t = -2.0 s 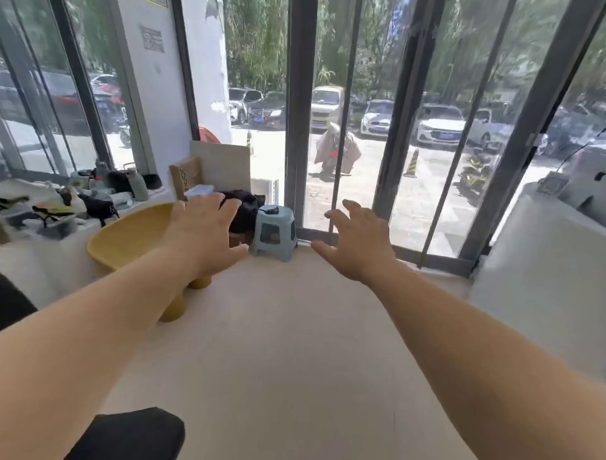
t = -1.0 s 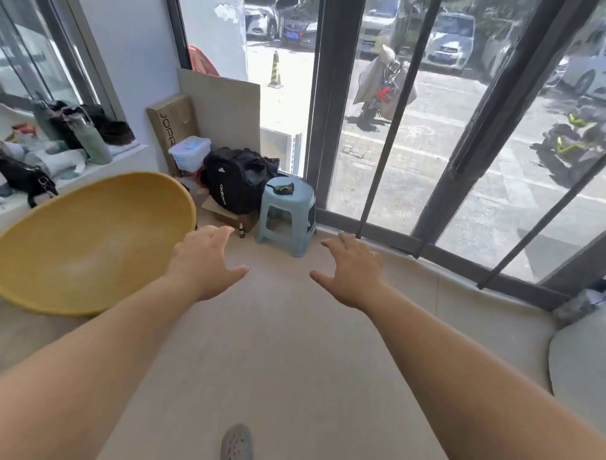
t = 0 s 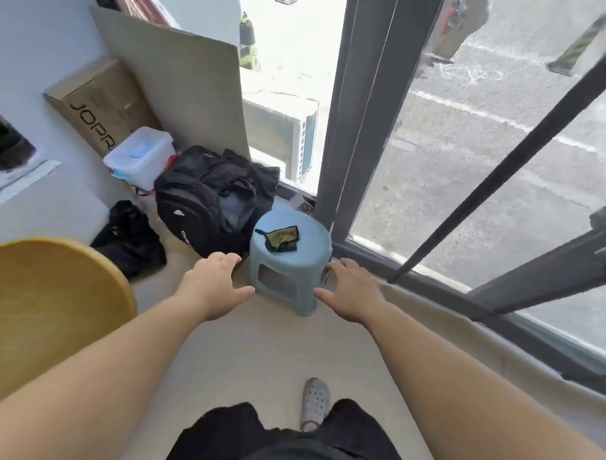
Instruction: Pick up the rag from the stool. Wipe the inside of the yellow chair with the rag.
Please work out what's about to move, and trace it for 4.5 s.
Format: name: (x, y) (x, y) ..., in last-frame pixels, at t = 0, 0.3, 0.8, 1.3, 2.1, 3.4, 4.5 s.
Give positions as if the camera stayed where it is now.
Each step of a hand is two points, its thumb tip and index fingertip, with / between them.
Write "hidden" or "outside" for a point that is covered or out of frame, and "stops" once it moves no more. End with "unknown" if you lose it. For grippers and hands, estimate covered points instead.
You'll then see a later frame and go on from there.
olive green rag with black trim: (281, 238) (281, 238) (281, 238) (280, 237) (299, 185) outside outside
left hand: (254, 287)/(238, 257) (263, 234)/(251, 219) (265, 226)/(259, 221) (275, 239)/(270, 232) (296, 184)/(296, 174) outside outside
right hand: (315, 289)/(327, 264) (303, 237)/(312, 224) (282, 230)/(290, 227) (286, 232)/(288, 234) (307, 167)/(293, 166) outside outside

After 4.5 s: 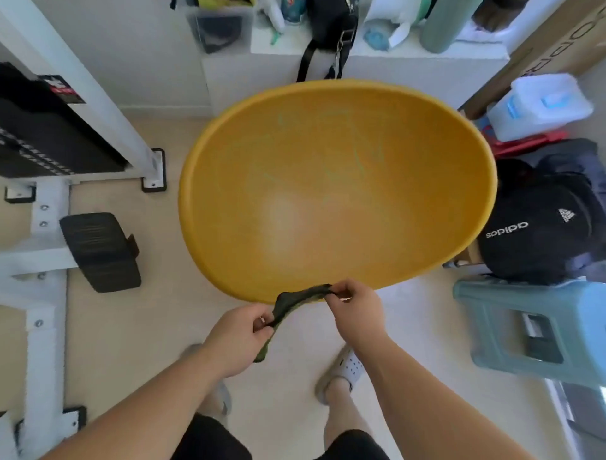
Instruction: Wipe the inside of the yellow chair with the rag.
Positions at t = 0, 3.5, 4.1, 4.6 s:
olive green rag with black trim: (289, 305) (303, 259) (313, 252) (311, 249)
left hand: (270, 328)/(274, 329) (262, 275)/(253, 268) (256, 276)/(248, 271) (260, 274)/(248, 266)
right hand: (332, 294)/(329, 293) (286, 253)/(279, 237) (278, 250)/(286, 224) (286, 252)/(288, 227)

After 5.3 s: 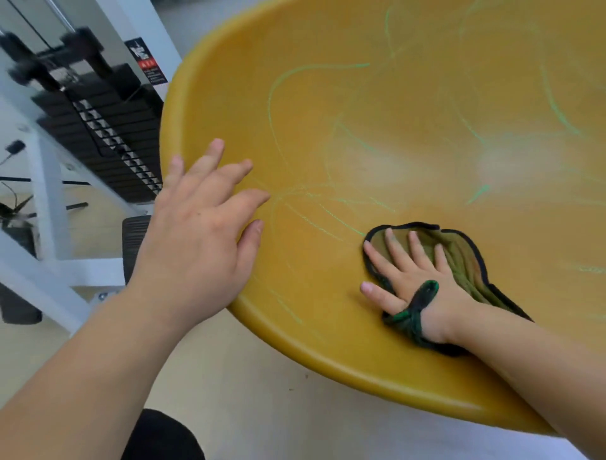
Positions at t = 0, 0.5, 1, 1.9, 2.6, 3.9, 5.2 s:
olive green rag with black trim: (431, 280) (371, 306) (307, 270) (309, 232) (382, 217) (494, 237) (576, 280)
left hand: (259, 221)/(260, 201) (207, 194)/(188, 137) (207, 213)/(176, 147) (169, 188)/(170, 143) (233, 229)/(174, 144) (349, 295)/(330, 247) (376, 403)/(371, 285)
right hand: (367, 284)/(363, 238) (313, 300)/(301, 250) (216, 301)/(226, 220) (265, 222)/(260, 182) (316, 197)/(334, 177) (427, 235)/(440, 206) (507, 299)/(491, 259)

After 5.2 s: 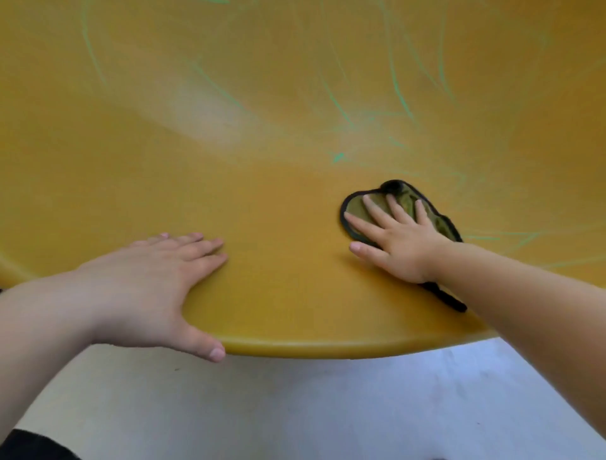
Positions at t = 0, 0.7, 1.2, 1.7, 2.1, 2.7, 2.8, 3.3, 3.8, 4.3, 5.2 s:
olive green rag with black trim: (398, 223) (350, 241) (364, 183) (387, 171) (391, 207) (436, 279) (487, 229) (426, 283) (404, 261) (468, 205) (458, 291)
left hand: (229, 357)/(236, 246) (274, 296)/(260, 220) (260, 301)/(252, 228) (261, 300)/(252, 228) (261, 302)/(248, 234) (322, 309)/(317, 237) (330, 310)/(322, 242) (331, 317)/(325, 250) (313, 312)/(317, 236) (313, 314)/(314, 240) (374, 324)/(377, 229)
right hand: (352, 244)/(345, 212) (307, 279)/(295, 236) (296, 197)/(317, 162) (321, 181)/(341, 150) (356, 238)/(349, 200) (401, 311)/(378, 270) (431, 251)/(425, 218) (376, 330)/(362, 274) (333, 296)/(339, 242) (385, 222)/(413, 186) (402, 343)/(391, 280)

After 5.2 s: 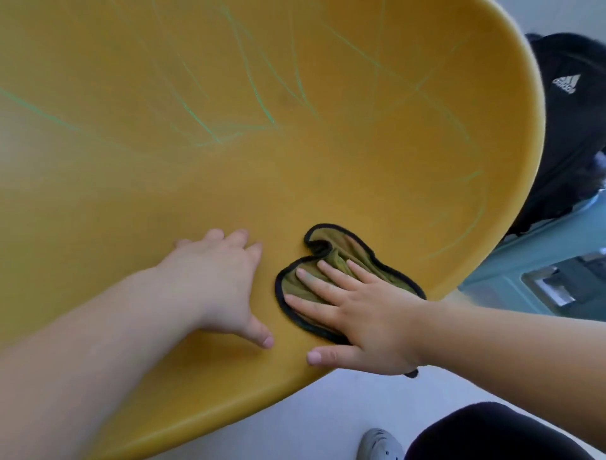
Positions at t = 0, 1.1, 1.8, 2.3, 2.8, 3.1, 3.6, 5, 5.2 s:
olive green rag with black trim: (346, 285) (452, 176) (384, 198) (372, 179) (277, 322) (298, 221) (296, 263) (348, 222) (399, 158)
left hand: (276, 346)/(262, 240) (318, 336)/(299, 243) (316, 334)/(300, 244) (247, 330)/(229, 252) (117, 306)/(102, 225) (99, 307)/(89, 235) (107, 303)/(89, 233) (238, 268)/(239, 184) (260, 260)/(281, 174)
right hand: (308, 355)/(286, 290) (369, 212)/(389, 166) (317, 216)/(338, 176) (305, 195)/(325, 157) (271, 392)/(223, 330) (232, 238)/(243, 200) (260, 292)/(241, 251) (305, 244)/(294, 207) (354, 182)/(346, 147)

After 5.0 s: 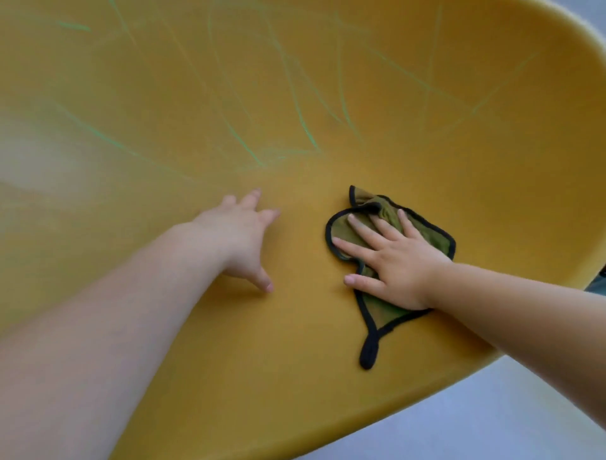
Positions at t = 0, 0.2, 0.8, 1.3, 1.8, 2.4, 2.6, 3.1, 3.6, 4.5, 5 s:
olive green rag with black trim: (390, 254) (451, 186) (368, 195) (429, 134) (481, 91) (382, 174) (421, 129) (355, 212) (426, 141) (391, 124) (303, 209)
left hand: (271, 295)/(278, 208) (294, 288)/(321, 199) (294, 284)/(319, 200) (297, 285)/(321, 201) (296, 287)/(320, 202) (294, 286)/(319, 203) (296, 286)/(320, 202) (296, 287)/(315, 205) (238, 249)/(229, 159) (233, 252)/(231, 166) (234, 252)/(230, 165)
right hand: (342, 274)/(332, 233) (399, 210)/(391, 172) (322, 212)/(321, 177) (372, 152)/(380, 115) (418, 137)/(434, 75) (345, 182)/(336, 155) (373, 144)/(375, 111) (319, 208)/(313, 182) (375, 151)/(402, 102) (343, 133)/(363, 85) (256, 240)/(253, 197)

